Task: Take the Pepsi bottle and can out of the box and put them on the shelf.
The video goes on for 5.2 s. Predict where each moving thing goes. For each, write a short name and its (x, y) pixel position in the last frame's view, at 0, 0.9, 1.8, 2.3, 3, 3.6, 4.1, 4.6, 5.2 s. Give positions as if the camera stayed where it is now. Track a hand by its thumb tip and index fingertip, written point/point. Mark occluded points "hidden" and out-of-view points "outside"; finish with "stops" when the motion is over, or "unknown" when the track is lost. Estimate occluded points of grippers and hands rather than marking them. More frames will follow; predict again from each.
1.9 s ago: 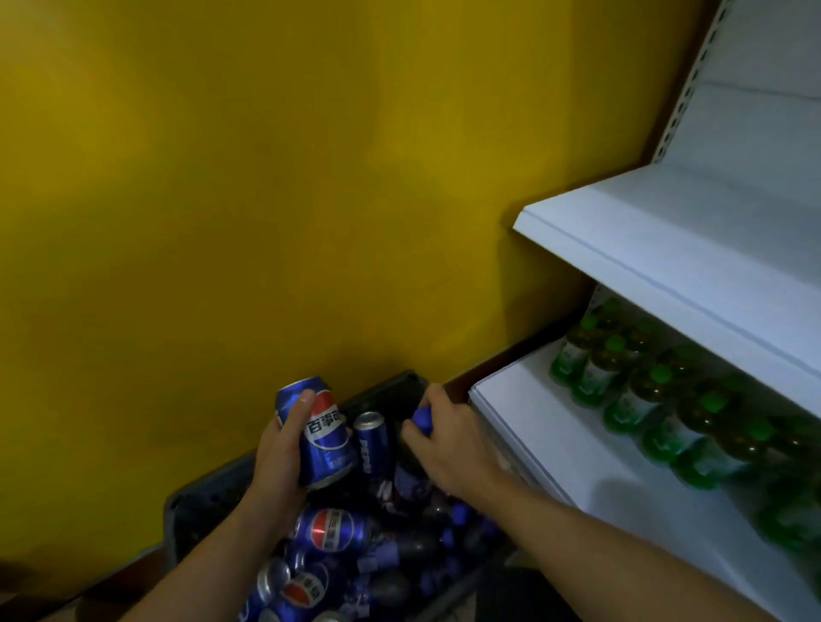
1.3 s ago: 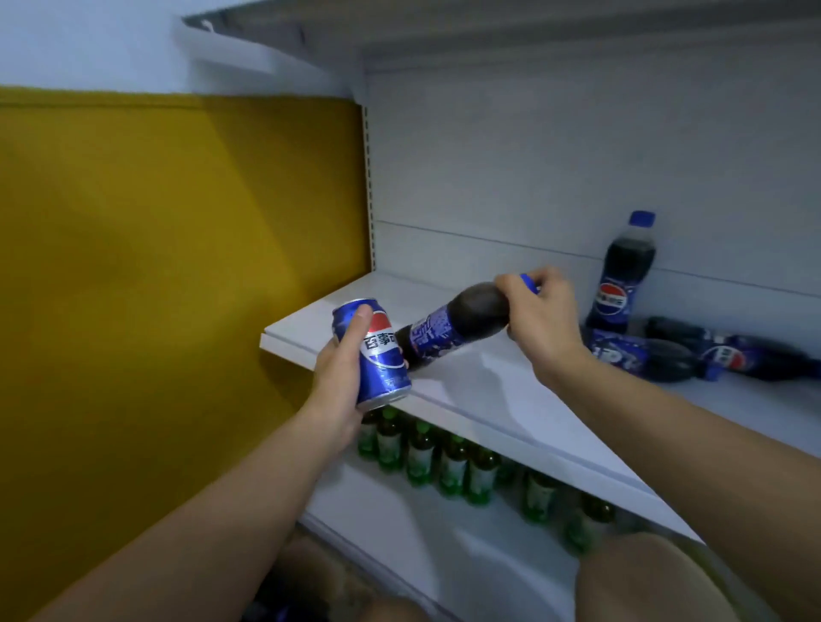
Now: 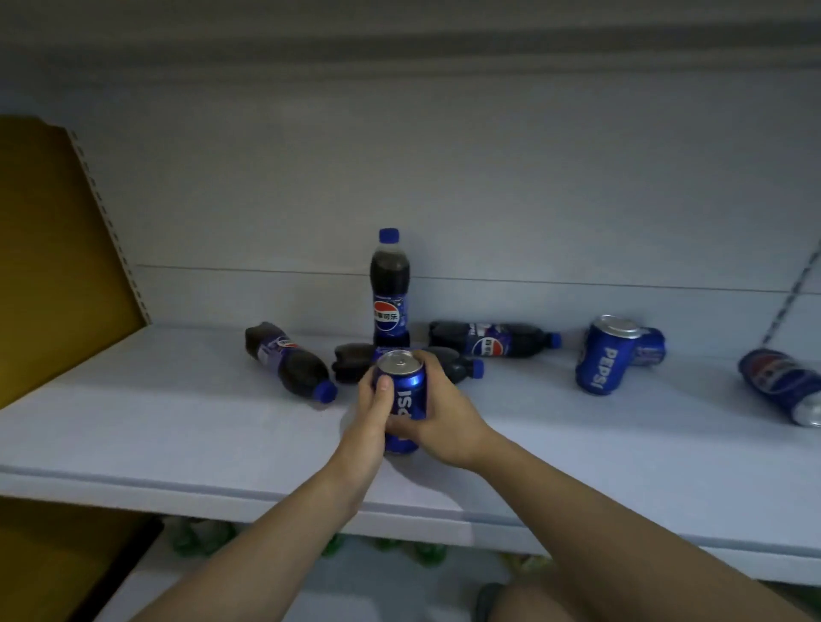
blue Pepsi can: (402, 400) (661, 379) hidden hidden hidden hidden hidden hidden hidden
blue Pepsi can: outside outside outside outside outside outside outside outside (81, 429)
Pepsi bottle with blue cap: hidden hidden hidden outside outside outside outside outside (228, 356)
left hand: (402, 381)/(405, 362) (553, 406)/(543, 388) outside unknown
right hand: (393, 429)/(410, 358) (631, 414)/(683, 364) outside unknown

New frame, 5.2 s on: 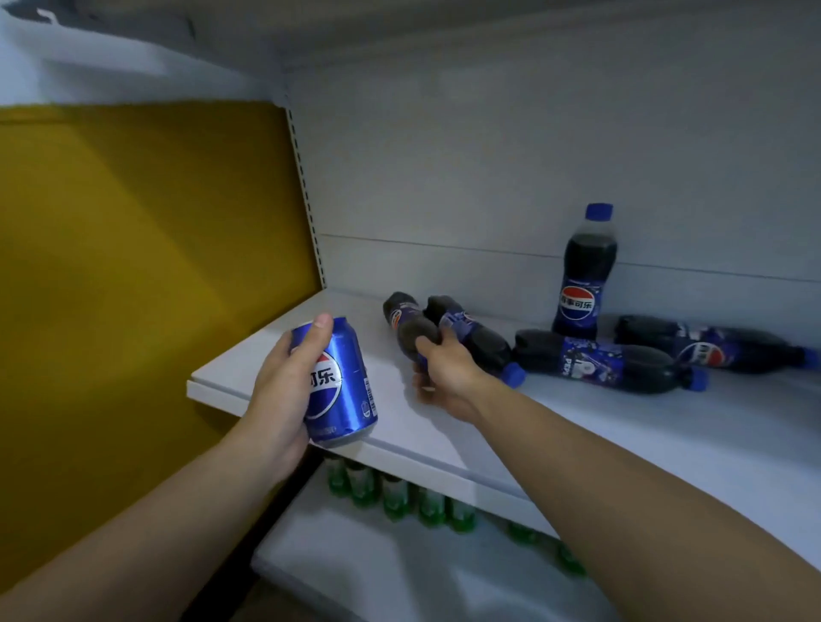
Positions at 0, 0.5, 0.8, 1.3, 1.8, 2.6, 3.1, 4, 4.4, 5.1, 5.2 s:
blue Pepsi can: (335, 381) (531, 352) (751, 382) outside outside stops
blue Pepsi can: outside outside outside outside outside outside outside outside outside (578, 442) (649, 433)
blue Pepsi can: outside outside outside outside outside outside outside outside outside (804, 433) outside
left hand: (334, 313)/(339, 325) (546, 301)/(533, 305) (740, 315)/(745, 335) (768, 359)/(780, 374) (470, 329)/(497, 337) outside outside outside outside (572, 402)/(579, 433) (663, 397)/(644, 414)
right hand: (420, 343)/(428, 326) (547, 361)/(554, 306) (774, 402)/outside outside (574, 385)/(598, 332) outside outside outside outside (731, 445)/(747, 387) outside

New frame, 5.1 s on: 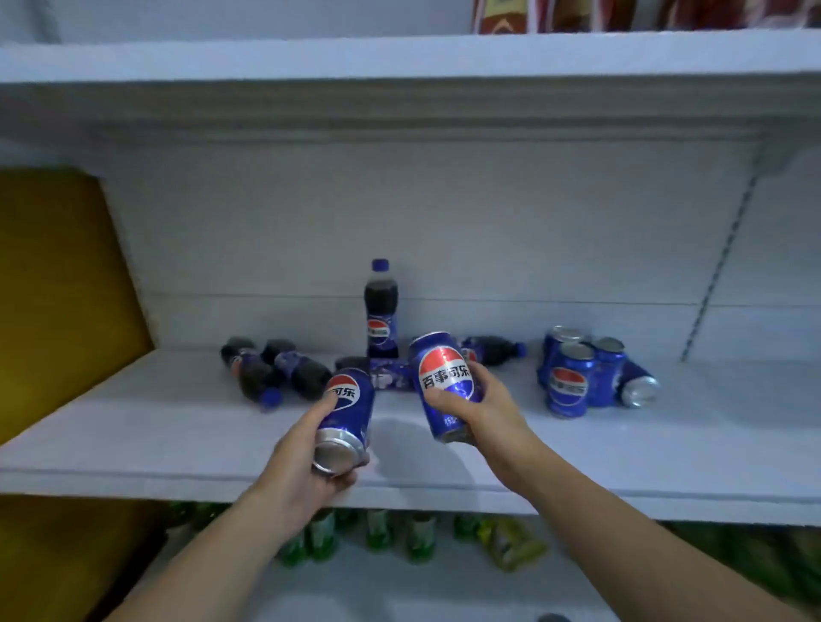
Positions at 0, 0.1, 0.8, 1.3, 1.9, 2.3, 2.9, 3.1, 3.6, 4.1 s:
blue Pepsi can: (343, 419) (393, 407) (533, 367) (537, 355) (546, 365) (546, 365) hidden hidden hidden hidden
blue Pepsi can: (445, 385) (504, 391) (640, 394) (646, 386) (651, 386) (651, 386) hidden hidden hidden hidden
left hand: (345, 396)/(361, 419) (404, 383)/(405, 398) (542, 362)/(504, 363) (547, 345)/(519, 361) (511, 351)/(512, 346) (390, 347)/(398, 333) outside outside outside outside
right hand: (421, 400)/(444, 368) (493, 411)/(517, 370) (623, 414)/(656, 379) (632, 395)/(661, 371) (616, 398)/(630, 378) (462, 384)/(469, 347) outside outside outside outside

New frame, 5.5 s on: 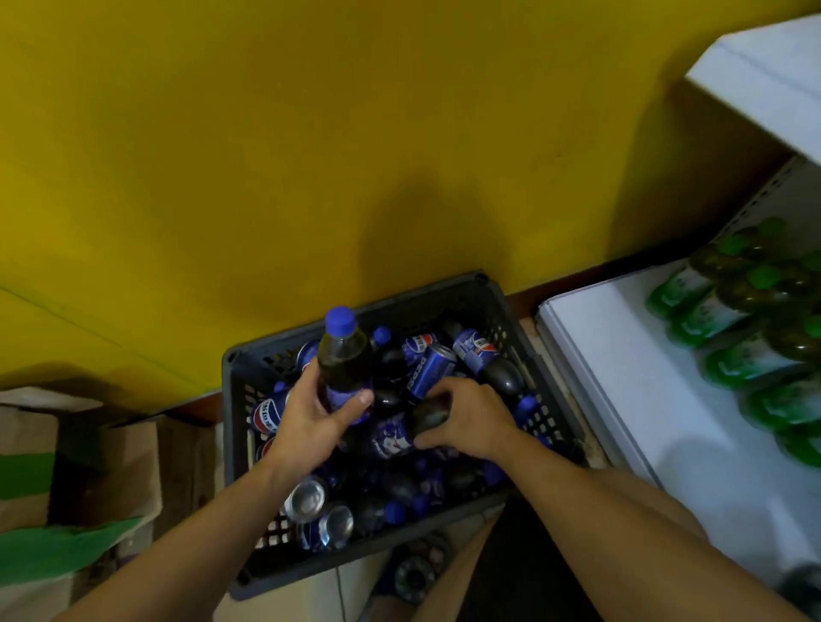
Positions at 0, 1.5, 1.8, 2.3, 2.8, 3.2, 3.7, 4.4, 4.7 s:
Pepsi bottle with blue cap: (346, 376) outside outside stops
Pepsi bottle with blue cap: (408, 428) outside outside stops
Pepsi bottle with blue cap: (488, 363) (488, 363) (488, 363) (488, 363) (488, 363) (488, 363) (477, 352) (457, 265) (437, 262)
left hand: (370, 395)/(356, 354) outside outside (604, 208)/(591, 127) (505, 258)/(504, 219) (488, 295)/(492, 263) (451, 331)/(456, 306) (490, 302)/(457, 271) (472, 288)/(441, 278)
right hand: (414, 443)/(432, 397) outside outside (652, 223)/(665, 137) (511, 376)/(517, 345) (500, 402)/(507, 346) (505, 399)/(490, 345) (492, 154)/(480, 189) (470, 339)/(469, 325)

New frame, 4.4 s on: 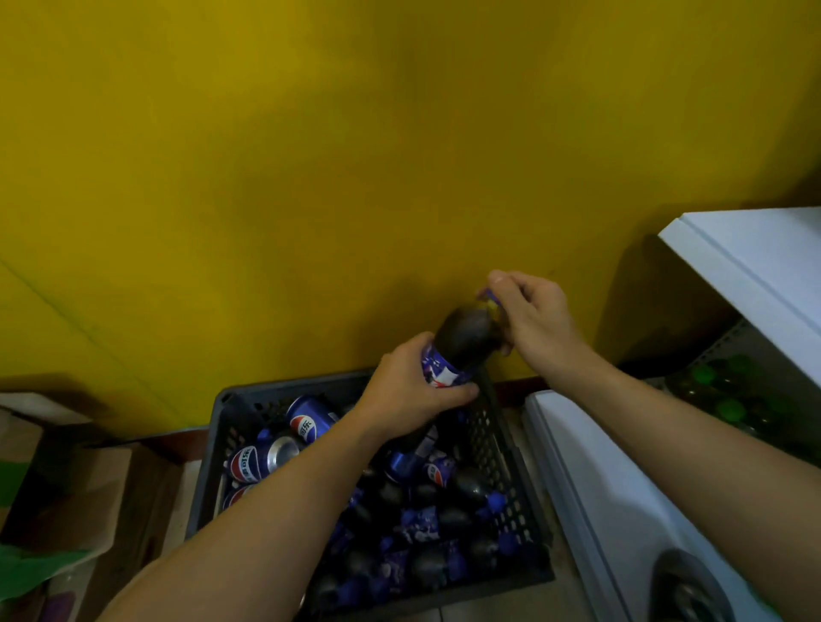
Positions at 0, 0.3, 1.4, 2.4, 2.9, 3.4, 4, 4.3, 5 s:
Pepsi bottle with blue cap: (453, 353) (436, 345) (511, 270) outside outside stops
Pepsi bottle with blue cap: (458, 481) (458, 481) (550, 353) outside outside outside stops
left hand: (477, 392)/(452, 357) (463, 375)/(437, 360) (567, 291)/(529, 247) outside outside (653, 303)/(617, 273) (433, 338)/(436, 312) (393, 358)/(399, 336) (399, 440)/(404, 422)
right hand: (495, 270)/(481, 294) (455, 419)/(457, 406) (541, 330)/(548, 299) outside outside (755, 372)/(749, 325) (453, 391)/(454, 355) (428, 532)/(433, 501) (433, 573)/(431, 538)

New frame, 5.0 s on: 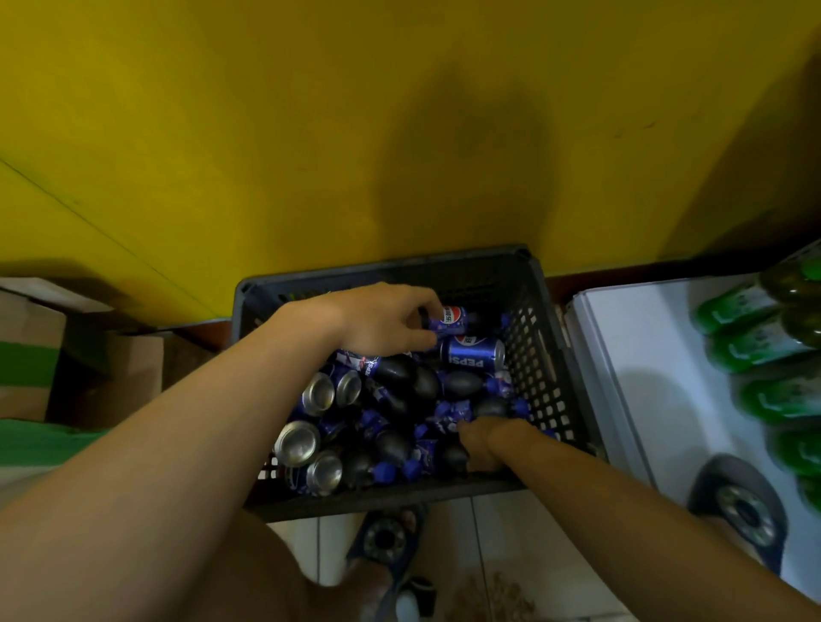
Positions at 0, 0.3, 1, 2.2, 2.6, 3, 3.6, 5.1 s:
Pepsi bottle with blue cap: (443, 458) (444, 457) (448, 290) (629, 21) hidden hidden hidden hidden
Pepsi bottle with blue cap: (522, 469) (522, 469) (522, 469) (735, 193) hidden hidden hidden hidden
left hand: (438, 337)/(444, 318) (434, 336)/(443, 325) (457, 337)/(451, 291) (724, 49)/outside unknown
right hand: (467, 462)/(465, 430) (460, 463)/(461, 427) (504, 236)/(476, 262) (670, 215)/(684, 200) outside unknown

